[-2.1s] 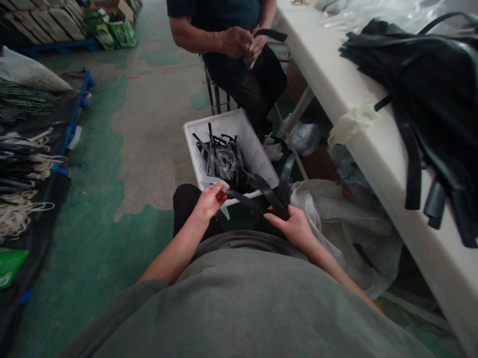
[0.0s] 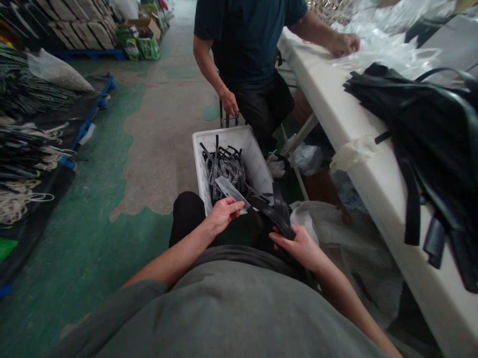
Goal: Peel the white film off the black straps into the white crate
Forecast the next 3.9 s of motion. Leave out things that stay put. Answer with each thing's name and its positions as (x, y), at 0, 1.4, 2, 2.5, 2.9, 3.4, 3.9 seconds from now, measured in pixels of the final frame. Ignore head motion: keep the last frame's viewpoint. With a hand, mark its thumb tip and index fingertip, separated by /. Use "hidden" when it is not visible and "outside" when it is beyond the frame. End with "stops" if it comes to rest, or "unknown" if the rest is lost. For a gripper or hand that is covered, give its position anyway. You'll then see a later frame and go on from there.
bundle of black straps: (278, 215) (268, 204) (267, 198) (275, 208) (285, 206) (307, 227) (303, 181)
translucent white film strip: (232, 192) (239, 199) (243, 199) (239, 200) (249, 207) (231, 221) (264, 224)
left hand: (250, 206)/(242, 210) (248, 201)/(239, 205) (255, 208)/(249, 206) (248, 205)/(239, 207) (238, 194)/(247, 193) (227, 169)/(230, 169) (258, 219)/(260, 219)
right hand: (266, 230)/(270, 234) (262, 221)/(265, 226) (255, 212)/(257, 215) (259, 220)/(257, 219) (269, 225)/(265, 224) (293, 231)/(281, 225) (285, 188)/(278, 185)

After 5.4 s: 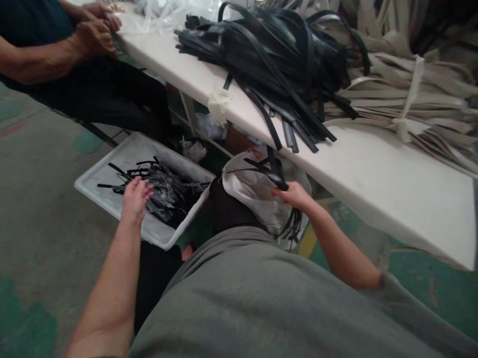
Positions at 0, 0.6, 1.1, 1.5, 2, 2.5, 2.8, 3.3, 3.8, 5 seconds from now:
bundle of black straps: (276, 179) (273, 178) (269, 177) (238, 166) (244, 166) (260, 159) (257, 168) (251, 177) (265, 175) (142, 210)
translucent white film strip: hidden hidden hidden (239, 194) (233, 206) (210, 202) (194, 215) (240, 197) (207, 202) (159, 245)
left hand: (142, 182)/(141, 179) (200, 223)/(198, 217) (234, 209)/(234, 200) (243, 203)/(242, 199) (235, 213)/(233, 208) (191, 220)/(191, 227) (179, 222)/(175, 225) (247, 202)/(245, 198) (204, 206)/(206, 207) (165, 257)/(174, 260)

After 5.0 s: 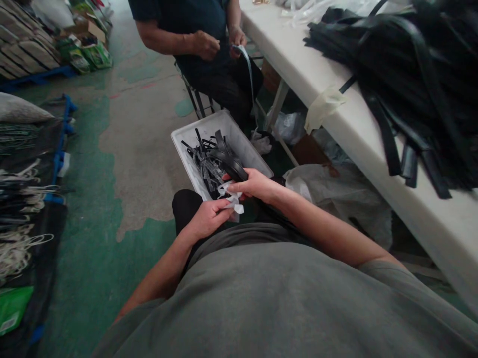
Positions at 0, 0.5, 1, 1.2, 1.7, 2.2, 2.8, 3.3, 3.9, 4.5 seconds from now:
bundle of black straps: (235, 168) (262, 148) (273, 149) (267, 153) (256, 155) (268, 169) (266, 183) (258, 181) (261, 181) (255, 185)
translucent white film strip: (233, 201) (226, 225) (250, 198) (253, 189) (250, 194) (230, 197) (239, 198) (242, 196) (236, 193) (238, 195)
left hand: (233, 212)/(236, 219) (130, 275)/(196, 310) (253, 233)/(241, 234) (246, 200)/(242, 194) (255, 208)/(255, 210) (224, 176)/(223, 180) (233, 183)/(233, 188) (242, 187)/(242, 188) (240, 184)/(239, 191) (240, 185)/(239, 192)
right hand: (228, 189)/(224, 178) (248, 165)/(247, 160) (258, 165)/(256, 159) (254, 170)/(252, 164) (247, 172)/(244, 168) (267, 174)/(259, 182) (258, 195)/(257, 204) (247, 193)/(254, 200) (250, 194)/(255, 203) (248, 198)/(252, 201)

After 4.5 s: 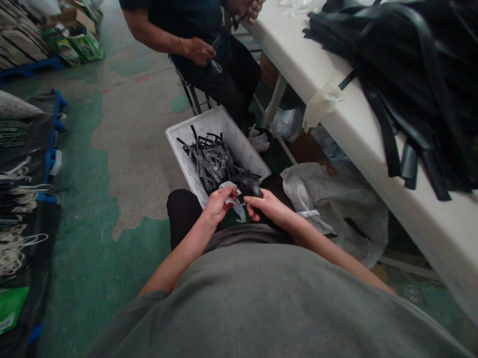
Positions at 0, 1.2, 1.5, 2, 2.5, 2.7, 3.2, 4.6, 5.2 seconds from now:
bundle of black straps: (250, 186) (258, 180) (257, 184) (258, 179) (268, 188) (259, 182) (261, 178) (289, 209) (280, 139)
translucent white film strip: (232, 196) (235, 189) (233, 191) (230, 186) (230, 194) (230, 190) (240, 195) (229, 202) (247, 207)
left hand: (234, 186)/(234, 192) (248, 194)/(243, 201) (245, 194)/(239, 197) (245, 191)/(242, 191) (242, 189)/(239, 187) (245, 192)/(243, 190) (250, 192)/(246, 191) (207, 159)/(212, 161) (241, 213)/(243, 214)
right hand: (242, 199)/(246, 202) (249, 197)/(253, 196) (252, 200)/(254, 199) (254, 196)/(257, 196) (257, 201)/(259, 200) (254, 197)/(257, 197) (254, 194)/(251, 186) (280, 223)/(281, 231) (270, 150)/(262, 155)

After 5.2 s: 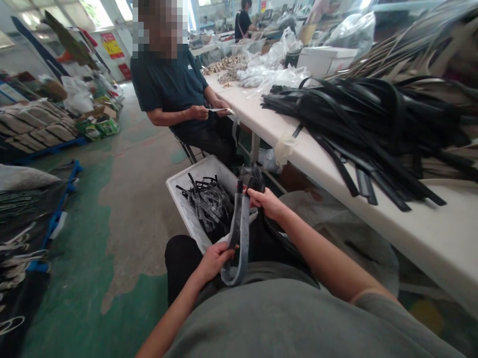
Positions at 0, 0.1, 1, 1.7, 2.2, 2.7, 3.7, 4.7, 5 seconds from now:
bundle of black straps: (253, 181) (252, 182) (237, 189) (246, 225) (236, 205) (239, 198) (238, 210) (237, 226) (237, 231)
translucent white film strip: hidden hidden (212, 251) (218, 240) (227, 234) (232, 228) (212, 246) (214, 231) (204, 226)
left hand: (235, 251)/(238, 252) (235, 252)/(237, 257) (209, 231)/(214, 232) (190, 238)/(218, 238) (238, 259)/(241, 248) (220, 309)/(212, 299) (202, 226)/(202, 227) (225, 229)/(226, 229) (213, 224)/(212, 224)

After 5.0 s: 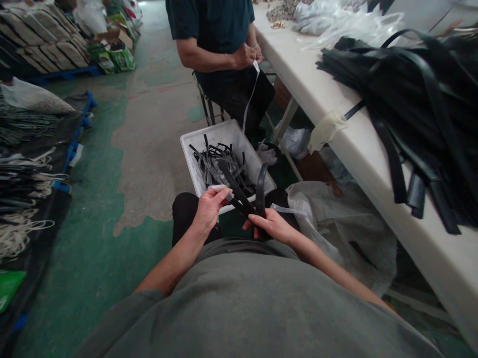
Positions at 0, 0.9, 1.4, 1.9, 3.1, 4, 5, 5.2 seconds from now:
bundle of black straps: (253, 204) (259, 197) (254, 196) (251, 193) (249, 176) (260, 187) (275, 185) hidden
translucent white film strip: (220, 191) (212, 189) (214, 188) (220, 191) (218, 177) (222, 181) (232, 189) (231, 184)
left hand: (231, 191)/(229, 190) (214, 183)/(211, 187) (215, 183)/(213, 186) (225, 189)/(221, 191) (234, 185)/(232, 189) (232, 184)/(227, 188) (240, 190)/(234, 194) (243, 186)/(242, 188)
right hand: (247, 216)/(244, 224) (244, 210)/(248, 213) (241, 206)/(244, 209) (239, 201)/(244, 209) (248, 192)/(244, 183) (251, 201)/(244, 189) (255, 210)/(252, 197) unknown

